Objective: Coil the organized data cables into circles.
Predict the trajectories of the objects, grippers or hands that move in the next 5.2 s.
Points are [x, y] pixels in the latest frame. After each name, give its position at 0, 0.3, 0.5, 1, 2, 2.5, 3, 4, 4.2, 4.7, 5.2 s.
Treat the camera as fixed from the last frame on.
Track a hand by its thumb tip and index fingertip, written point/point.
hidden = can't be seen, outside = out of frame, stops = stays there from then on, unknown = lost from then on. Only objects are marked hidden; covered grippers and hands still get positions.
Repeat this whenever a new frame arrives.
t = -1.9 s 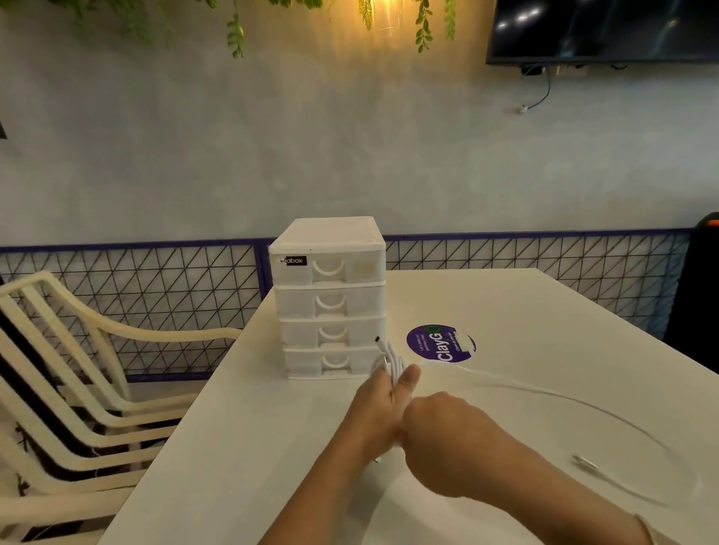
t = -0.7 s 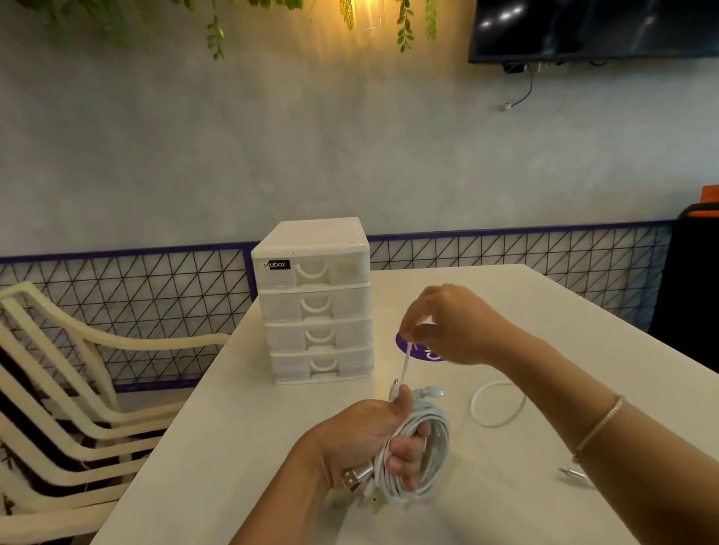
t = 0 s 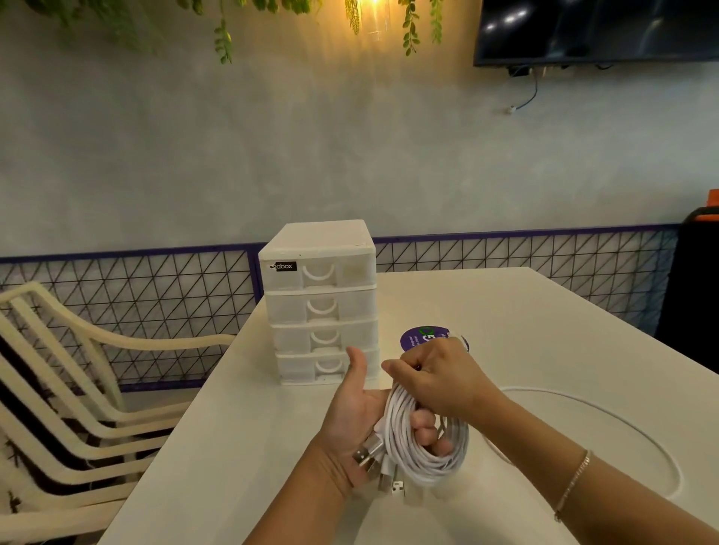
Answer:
bundle of white data cables: [421, 438] [420, 433] [423, 430] [417, 427] [424, 445] [412, 437] [423, 424] [403, 425] [407, 428] [394, 406] [411, 408]
left hand: [361, 341]/[451, 396] [446, 438]/[439, 424] [443, 425]/[437, 404] [407, 396]/[411, 382] [432, 407]/[431, 408] [422, 400]/[406, 396] [420, 389]/[408, 365] [417, 389]/[407, 392] [414, 381]/[402, 398] [404, 362]/[376, 370] [422, 370]/[387, 375]
right hand: [384, 355]/[423, 385] [389, 354]/[411, 379] [387, 350]/[400, 376] [390, 345]/[394, 370] [425, 313]/[421, 311] [426, 347]/[425, 358] [435, 378]/[432, 382] [398, 412]/[390, 416] [401, 435]/[395, 418] [402, 414]/[415, 427] [524, 495]/[564, 514]

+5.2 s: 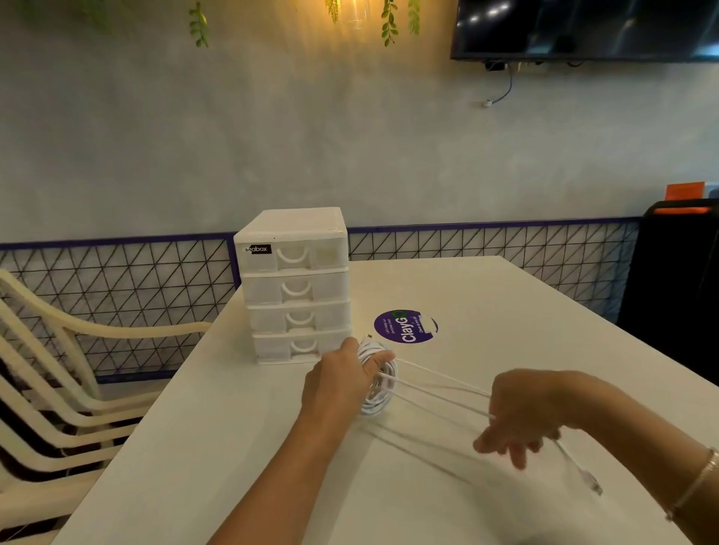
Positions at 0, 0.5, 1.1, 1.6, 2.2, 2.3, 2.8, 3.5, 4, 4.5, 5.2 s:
bundle of white data cables: [376, 379] [374, 354] [345, 362] [337, 365] [353, 378] [357, 386] [379, 397] [383, 399] [383, 397] [370, 395] [358, 395]
left hand: [387, 344]/[357, 351] [385, 318]/[349, 326] [353, 321]/[325, 332] [336, 321]/[327, 352] [355, 334]/[347, 358] [362, 338]/[350, 355] [369, 340]/[366, 381] [405, 395]/[379, 357] [402, 379]/[376, 353] [383, 350]/[355, 367] [373, 343]/[350, 348]
right hand: [472, 449]/[506, 463] [604, 293]/[599, 294] [559, 352]/[588, 368] [559, 344]/[578, 370] [360, 373]/[369, 397] [361, 386]/[365, 412] [362, 326]/[363, 334] [366, 342]/[363, 360] [372, 378]/[374, 380] [384, 333]/[380, 350] [361, 387]/[353, 406]

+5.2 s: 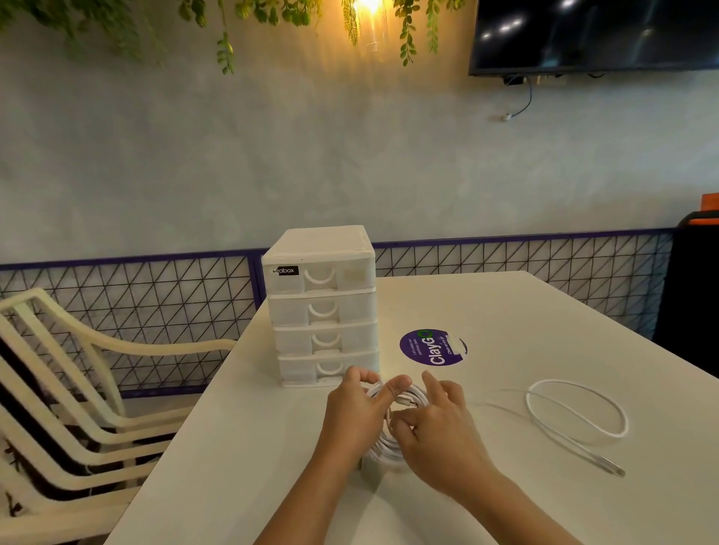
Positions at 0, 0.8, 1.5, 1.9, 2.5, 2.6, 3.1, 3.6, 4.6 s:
bundle of white data cables: [391, 425] [405, 416] [389, 420] [399, 416] [393, 410] [398, 412] [391, 407] [396, 410] [410, 427]
left hand: [406, 369]/[381, 373] [420, 376]/[402, 375] [405, 376]/[385, 377] [424, 380]/[394, 376] [404, 367]/[382, 369] [410, 367]/[388, 367] [400, 365]/[381, 371] [405, 367]/[385, 365] [412, 385]/[411, 388]
right hand: [395, 417]/[384, 436] [416, 437]/[441, 442] [490, 473]/[494, 497] [542, 413]/[569, 412] [690, 414]/[628, 393] [682, 405]/[637, 393] [488, 403]/[509, 427] [393, 413]/[428, 454] [415, 391]/[413, 409]

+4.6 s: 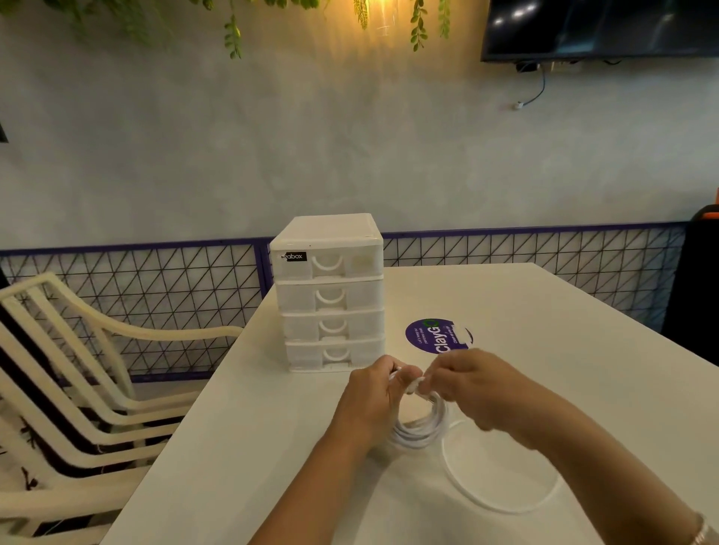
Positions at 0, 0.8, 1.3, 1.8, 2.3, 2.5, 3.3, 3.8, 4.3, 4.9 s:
bundle of white data cables: [417, 411] [428, 423] [428, 418] [423, 417] [405, 400] [412, 401] [398, 390] [407, 405] [400, 406] [383, 388]
left hand: [419, 369]/[417, 375] [447, 413]/[423, 389] [448, 407]/[411, 348] [440, 398]/[414, 370] [419, 362]/[394, 360] [418, 354]/[403, 358] [404, 353]/[388, 340] [424, 395]/[402, 366] [418, 396]/[397, 367] [381, 356]/[364, 343]
right hand: [422, 376]/[420, 393] [405, 344]/[410, 360] [405, 369]/[412, 383] [419, 379]/[418, 388] [406, 408]/[407, 389] [401, 387]/[401, 386] [449, 447]/[471, 448] [544, 442]/[551, 474] [608, 403]/[626, 407] [623, 434]/[611, 442]

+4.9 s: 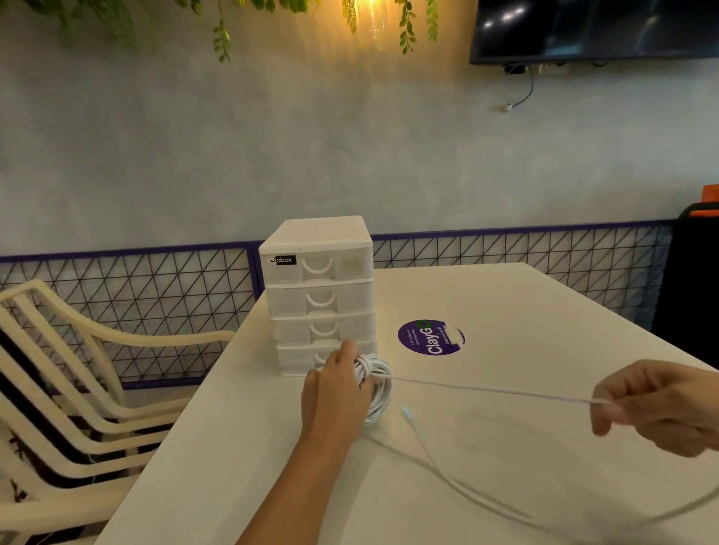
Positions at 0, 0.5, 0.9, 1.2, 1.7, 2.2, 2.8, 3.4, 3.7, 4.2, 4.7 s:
bundle of white data cables: [373, 390] [419, 422] [430, 451] [434, 429] [422, 401] [419, 402] [405, 398] [401, 392] [408, 389] [410, 395] [411, 398]
left hand: [372, 358]/[354, 346] [444, 397]/[414, 384] [452, 397]/[440, 416] [450, 399]/[441, 363] [430, 381]/[419, 356] [419, 359]/[401, 364] [379, 340]/[387, 372] [413, 350]/[399, 359] [428, 369]/[410, 358] [413, 377]/[404, 361] [412, 375]/[402, 365]
right hand: [607, 431]/[597, 440] [558, 214]/[552, 244] [499, 222]/[541, 238] [476, 323]/[530, 336] [459, 385]/[503, 389] [459, 347]/[475, 328] [399, 409]/[403, 414] [403, 373]/[388, 365] [412, 378]/[398, 349] [414, 391]/[420, 364] [413, 392]/[424, 368]

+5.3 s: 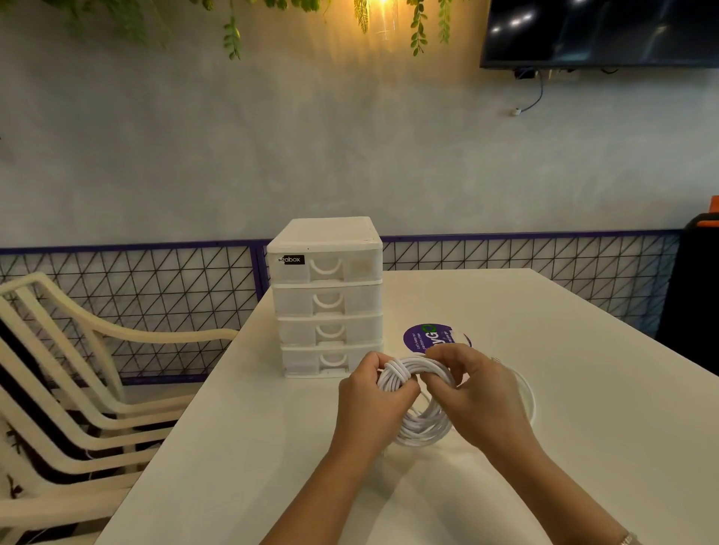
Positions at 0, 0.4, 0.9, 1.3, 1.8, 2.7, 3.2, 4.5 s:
bundle of white data cables: [417, 401] [423, 400] [409, 398] [411, 403] [413, 401] [421, 397] [402, 401] [393, 382]
left hand: [415, 373]/[404, 373] [420, 370]/[410, 371] [409, 364]/[403, 372] [423, 367]/[414, 380] [428, 365]/[419, 374] [429, 372]/[417, 359] [409, 373]/[397, 358] [384, 357]/[374, 338]
right hand: [425, 374]/[420, 355] [428, 373]/[428, 354] [410, 391]/[407, 369] [408, 405]/[409, 400] [412, 380]/[403, 366] [417, 398]/[420, 404] [461, 387]/[476, 401] [540, 445]/[572, 466]

